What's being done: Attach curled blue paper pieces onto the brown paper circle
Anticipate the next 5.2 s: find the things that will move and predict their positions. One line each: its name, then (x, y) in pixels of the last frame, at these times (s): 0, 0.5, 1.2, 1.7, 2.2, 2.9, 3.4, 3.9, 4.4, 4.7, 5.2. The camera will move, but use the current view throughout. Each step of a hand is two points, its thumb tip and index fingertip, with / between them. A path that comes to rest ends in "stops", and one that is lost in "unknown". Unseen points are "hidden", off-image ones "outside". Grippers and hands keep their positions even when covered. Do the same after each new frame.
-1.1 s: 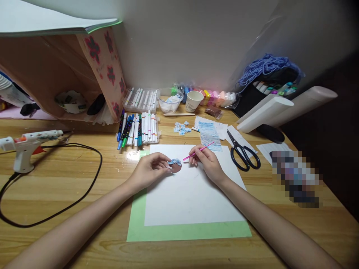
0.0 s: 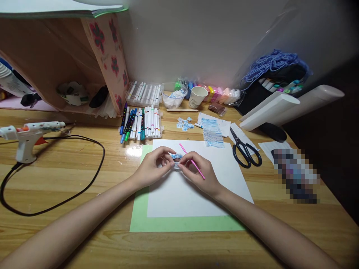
pink stick tool: (192, 161) (187, 138) (183, 140) (186, 140) (190, 136) (186, 138) (185, 141) stops
small blue paper piece: (176, 165) (163, 154) (172, 141) (173, 146) (175, 150) stops
left hand: (176, 163)/(176, 155) (161, 151)/(162, 145) (170, 142)/(173, 136) (171, 146)/(175, 142) (172, 146)/(176, 143) (172, 150)/(176, 147) (171, 148)/(173, 149) (170, 151)/(175, 148) stops
right hand: (180, 165)/(181, 164) (186, 132)/(186, 140) (179, 138)/(178, 149) (180, 141)/(180, 151) (186, 135)/(184, 145) (181, 138)/(182, 149) (176, 145)/(177, 150) (176, 144)/(176, 151) (177, 141)/(177, 149) stops

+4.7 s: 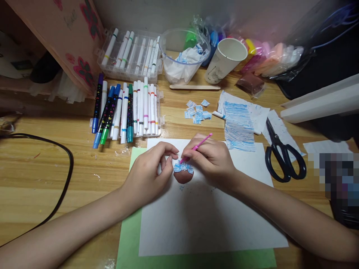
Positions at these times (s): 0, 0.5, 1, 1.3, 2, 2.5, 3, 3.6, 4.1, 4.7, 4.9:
pink stick tool: (196, 148) (194, 149) (249, 126) (221, 115) (217, 116) (230, 117) (231, 117) (230, 116) (228, 124) (215, 146) (211, 151)
small blue paper piece: hidden hidden (199, 119) (199, 119) (199, 119) (206, 122) (206, 125) (210, 119) (191, 131) (194, 150) (190, 152)
left hand: (169, 159)/(176, 155) (168, 160)/(176, 156) (168, 159)/(176, 154) (168, 155)/(175, 153) (165, 154)/(173, 154) (210, 120)/(206, 119) (206, 120)/(204, 125) (200, 116)/(193, 120) (192, 129)/(186, 130) (184, 158)/(185, 161) (185, 167)/(188, 169)
right hand: (183, 150)/(182, 162) (183, 152)/(183, 166) (224, 123)/(206, 129) (208, 119)/(206, 119) (209, 119)/(206, 122) (210, 123)/(215, 121) (211, 128)/(217, 123) (209, 119)/(217, 118) (210, 128)/(207, 124) (203, 152)/(201, 154) (201, 155)/(198, 158)

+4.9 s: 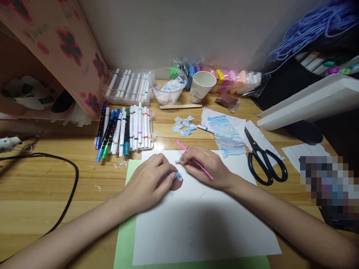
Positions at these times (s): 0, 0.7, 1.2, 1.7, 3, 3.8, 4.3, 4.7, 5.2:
pink stick tool: (195, 159) (191, 170) (198, 148) (201, 154) (197, 156) (193, 159) (185, 156) (184, 158) (187, 156)
small blue paper piece: (178, 161) (179, 172) (177, 172) (177, 172) (177, 172) (177, 172) hidden hidden hidden
left hand: (173, 174)/(178, 176) (167, 176)/(177, 175) (172, 176)/(179, 176) (174, 164)/(173, 169) (176, 165)/(170, 176) (168, 162)/(168, 167) (160, 169)/(165, 166) stops
right hand: (188, 163)/(184, 166) (186, 174)/(182, 178) (200, 144)/(186, 146) (194, 146)/(196, 160) (191, 147)/(192, 160) (185, 154)/(189, 162) (175, 161)/(181, 166) (175, 162)/(177, 169) (177, 160)/(180, 166)

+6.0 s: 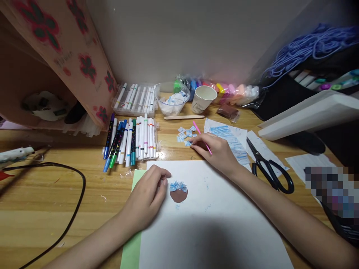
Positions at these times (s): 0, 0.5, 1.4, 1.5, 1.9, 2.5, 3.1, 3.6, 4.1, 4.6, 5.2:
pink stick tool: (203, 137) (208, 141) (205, 168) (203, 169) (200, 174) (201, 166) (207, 178) (204, 178) (195, 171) (197, 174) (199, 174)
small blue paper piece: (188, 143) (191, 153) (187, 178) (186, 181) (183, 186) stops
left hand: (166, 182)/(171, 179) (169, 177)/(173, 174) (180, 192)/(188, 191) (178, 192)/(187, 192) (178, 194)/(185, 193) (173, 179)/(179, 181) (171, 172)/(174, 177) (168, 171)/(170, 176) stops
right hand: (194, 146)/(193, 145) (193, 149)/(201, 146) (194, 180)/(196, 179) (194, 182)/(195, 181) (192, 186)/(192, 186) (203, 172)/(190, 174) (199, 169)/(202, 187) (195, 173)/(197, 176) (187, 170)/(194, 180) (187, 180)/(197, 182) (191, 177)/(196, 182)

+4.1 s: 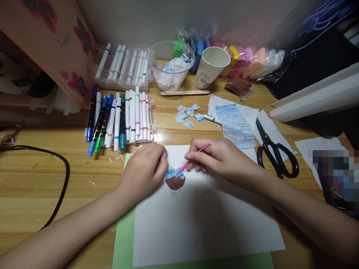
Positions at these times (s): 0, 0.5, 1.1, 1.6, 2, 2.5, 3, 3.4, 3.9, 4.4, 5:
pink stick tool: (195, 156) (196, 158) (199, 159) (196, 161) (208, 155) (219, 169) (222, 166) (235, 160) (221, 184) (225, 188) (229, 200)
brown paper circle: (175, 181) (175, 181) (175, 181) (175, 181) (175, 181) (175, 181) (175, 181) (175, 181) (175, 181) (175, 181) (186, 181)
white paper sheet: (201, 198) (201, 198) (201, 198) (201, 198) (201, 198) (201, 198) (201, 198) (215, 203) (225, 213) stops
left hand: (163, 155)/(164, 160) (163, 155)/(164, 161) (163, 155)/(164, 161) (164, 155)/(165, 161) (164, 156)/(165, 161) (185, 195)/(180, 167) (142, 188)/(139, 168) (146, 183)/(142, 160) (180, 208)/(175, 179) (181, 211)/(178, 179) (182, 212)/(182, 181)
right hand: (185, 155)/(192, 166) (184, 165)/(195, 168) (189, 163)/(194, 168) (184, 166)/(191, 170) (196, 157)/(202, 163) (215, 166)/(212, 169) (228, 162)/(220, 163) (242, 155)/(232, 155) (216, 193)/(203, 186) (217, 191)/(203, 187) (218, 199)/(211, 206)

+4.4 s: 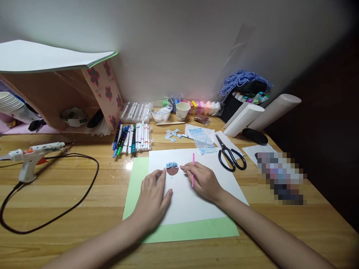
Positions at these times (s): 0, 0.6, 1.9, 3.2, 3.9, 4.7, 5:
pink stick tool: (193, 170) (194, 174) (191, 178) (199, 162) (192, 165) (196, 158) (188, 155)
small blue paper piece: hidden hidden (168, 137) (173, 136) (172, 156) (184, 164) (180, 164)
left hand: (169, 188)/(168, 170) (170, 187)/(170, 170) (176, 196)/(177, 174) (175, 139)/(172, 138) (174, 158)/(169, 155) (178, 164)/(178, 161) (161, 158)/(165, 159)
right hand: (189, 172)/(181, 171) (189, 175)/(186, 180) (188, 182)/(177, 172) (196, 161)/(191, 160) (189, 166)/(180, 168) (186, 167)/(188, 165) (184, 166)/(182, 165)

